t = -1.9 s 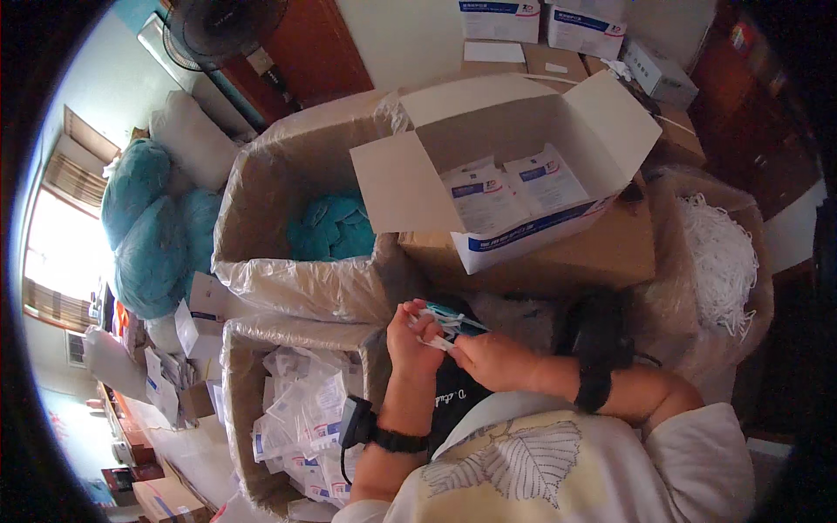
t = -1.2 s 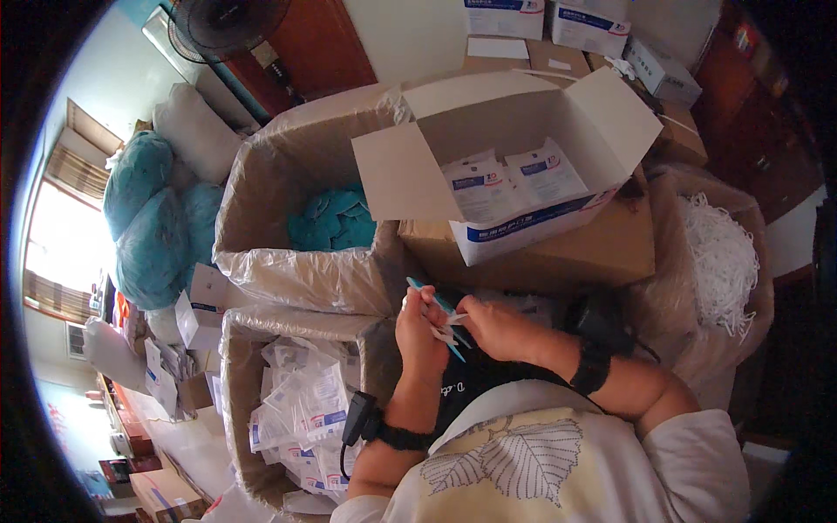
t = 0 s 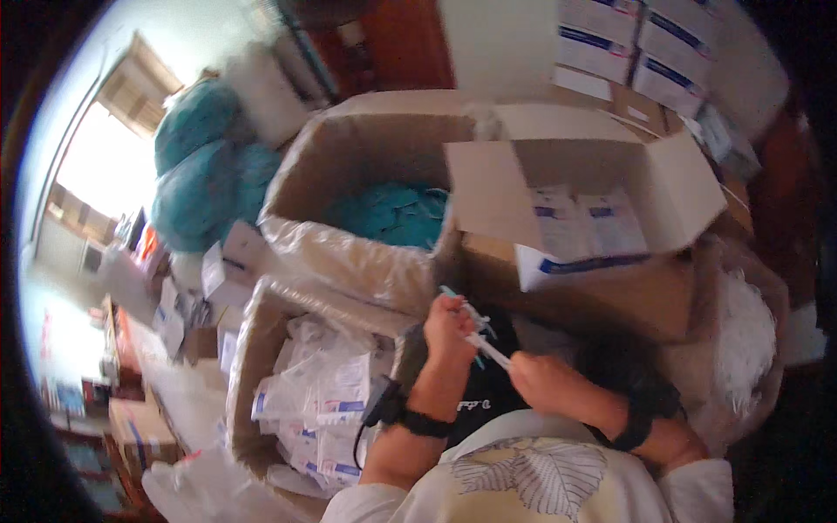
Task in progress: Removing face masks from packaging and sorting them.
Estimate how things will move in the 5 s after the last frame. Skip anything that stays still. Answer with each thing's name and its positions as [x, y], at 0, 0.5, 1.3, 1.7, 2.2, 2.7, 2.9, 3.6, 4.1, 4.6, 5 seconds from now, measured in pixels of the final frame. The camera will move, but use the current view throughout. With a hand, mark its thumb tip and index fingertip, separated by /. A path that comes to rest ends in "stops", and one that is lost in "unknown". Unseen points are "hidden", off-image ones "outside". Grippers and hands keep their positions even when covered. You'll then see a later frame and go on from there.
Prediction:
bunch of teal face masks with white straps: [471, 320] [476, 323] [474, 333] [486, 335] [487, 338] [475, 335] [476, 339] [491, 342] [500, 393] [526, 415] [520, 353]
left hand: [455, 296]/[453, 302] [437, 279]/[441, 286] [418, 301]/[426, 304] [437, 306]/[449, 314] [453, 312]/[476, 316] [437, 309]/[463, 304] [437, 309]/[462, 315] [439, 310]/[449, 325] [541, 444]/[537, 442] [529, 461]/[528, 455] [477, 350]/[497, 355]
right hand: [513, 372]/[520, 373] [531, 370]/[537, 378] [508, 356]/[509, 363] [504, 356]/[498, 364] [481, 373]/[480, 360] [483, 364]/[475, 352] [478, 372]/[471, 357] [496, 371]/[502, 379] [547, 455]/[555, 454] [637, 424]/[642, 434] [563, 356]/[554, 361]

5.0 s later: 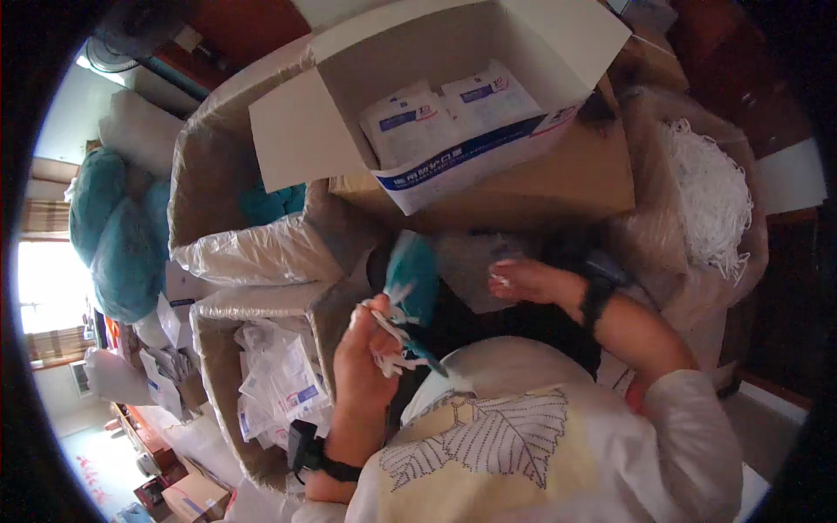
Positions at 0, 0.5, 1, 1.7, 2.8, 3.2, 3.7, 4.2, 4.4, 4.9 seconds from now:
bunch of teal face masks with white straps: [411, 295] [403, 310] [391, 352] [441, 360] [447, 351] [424, 349] [381, 357] [364, 362] [375, 372] [431, 368]
left hand: [359, 311]/[383, 309] [313, 299]/[336, 298] [299, 371]/[333, 410] [411, 369]/[419, 353] [422, 318]/[415, 322] [399, 314]/[392, 324] [359, 338]/[367, 343] [380, 309]/[409, 324] [388, 330]/[422, 334] [412, 317]/[402, 307]
right hand: [494, 266]/[489, 274] [447, 319]/[434, 259] [428, 335]/[363, 268] [447, 344]/[434, 322] [434, 327]/[427, 310] [461, 213]/[451, 236] [542, 352]/[563, 345] [442, 317]/[440, 279] [410, 353]/[404, 319] [430, 345]/[441, 334]

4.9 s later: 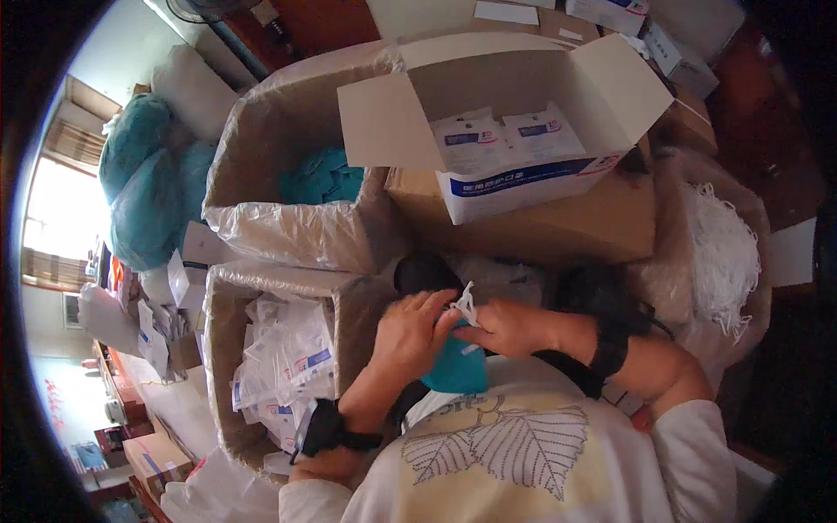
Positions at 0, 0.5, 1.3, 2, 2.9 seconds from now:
bunch of teal face masks with white straps: [455, 362] [474, 349] [500, 320] [512, 322] [529, 367]
left hand: [451, 309]/[441, 300] [466, 297]/[453, 306] [492, 275]/[484, 279] [500, 277]/[491, 284] [507, 326]/[504, 330]
right hand: [461, 339]/[468, 334] [508, 354]/[527, 364] [545, 329]/[556, 344] [571, 337]/[588, 359] [567, 307]/[561, 330]

